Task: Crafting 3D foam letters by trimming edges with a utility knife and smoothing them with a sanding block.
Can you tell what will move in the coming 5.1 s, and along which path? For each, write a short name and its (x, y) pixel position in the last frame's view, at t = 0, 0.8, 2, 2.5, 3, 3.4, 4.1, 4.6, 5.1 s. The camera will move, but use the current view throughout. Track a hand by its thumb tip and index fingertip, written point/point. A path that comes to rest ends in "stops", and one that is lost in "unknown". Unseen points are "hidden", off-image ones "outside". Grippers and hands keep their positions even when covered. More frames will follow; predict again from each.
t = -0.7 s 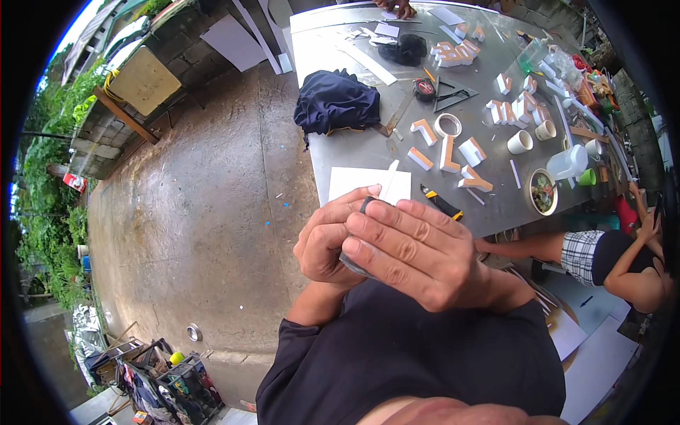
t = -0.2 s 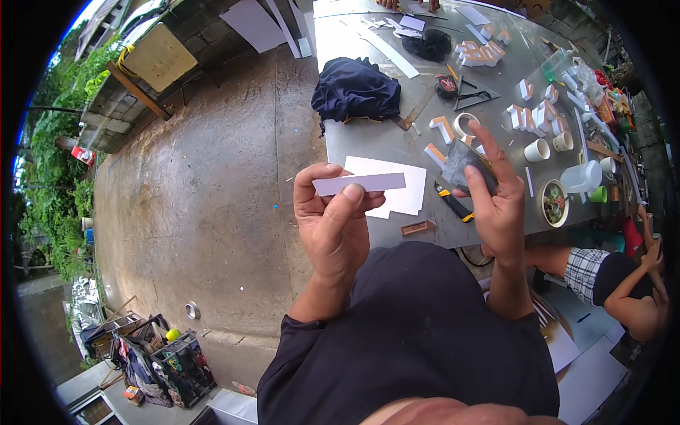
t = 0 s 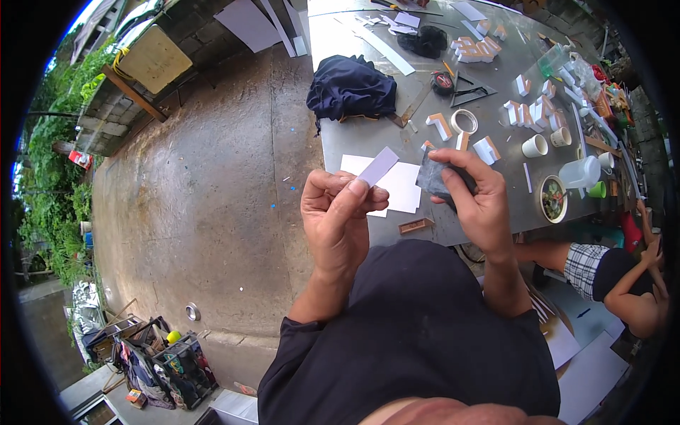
small white foam strip: (371, 175) (399, 201) (390, 201) (389, 202) (388, 203) (368, 189) (394, 175) (394, 167) (375, 185)
dark gray sanding block: (442, 175) (434, 173) (435, 192) (402, 204) (401, 199) (446, 171) (408, 173) (404, 163) (410, 175)
left hand: (354, 185)/(343, 183) (398, 203)/(398, 193) (398, 202)/(397, 187) (379, 194)/(383, 181) (384, 196)/(383, 179) (371, 193)/(379, 178) (388, 180)/(388, 167) (386, 173)/(385, 161) (388, 173)/(396, 170)
right hand: (444, 173)/(431, 150) (432, 163)/(419, 148) (443, 197)/(422, 162) (422, 207)/(392, 178) (426, 200)/(394, 162) (451, 175)/(444, 144) (415, 186)/(401, 138) (412, 178)/(403, 134) (423, 185)/(399, 141)

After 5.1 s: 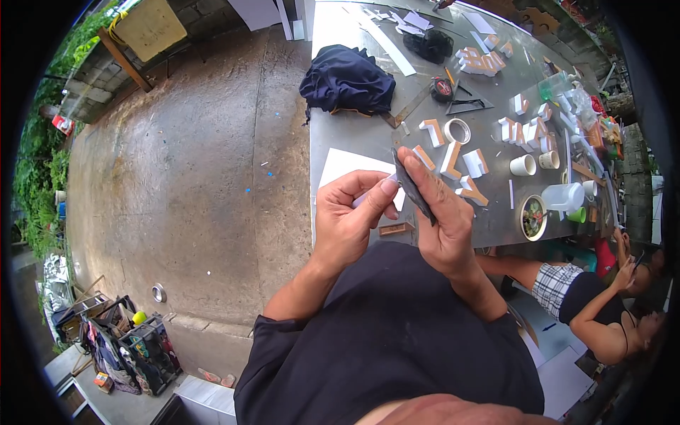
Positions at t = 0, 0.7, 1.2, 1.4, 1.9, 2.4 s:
right hand: (423, 197)/(410, 151) (407, 201)/(406, 154) stops

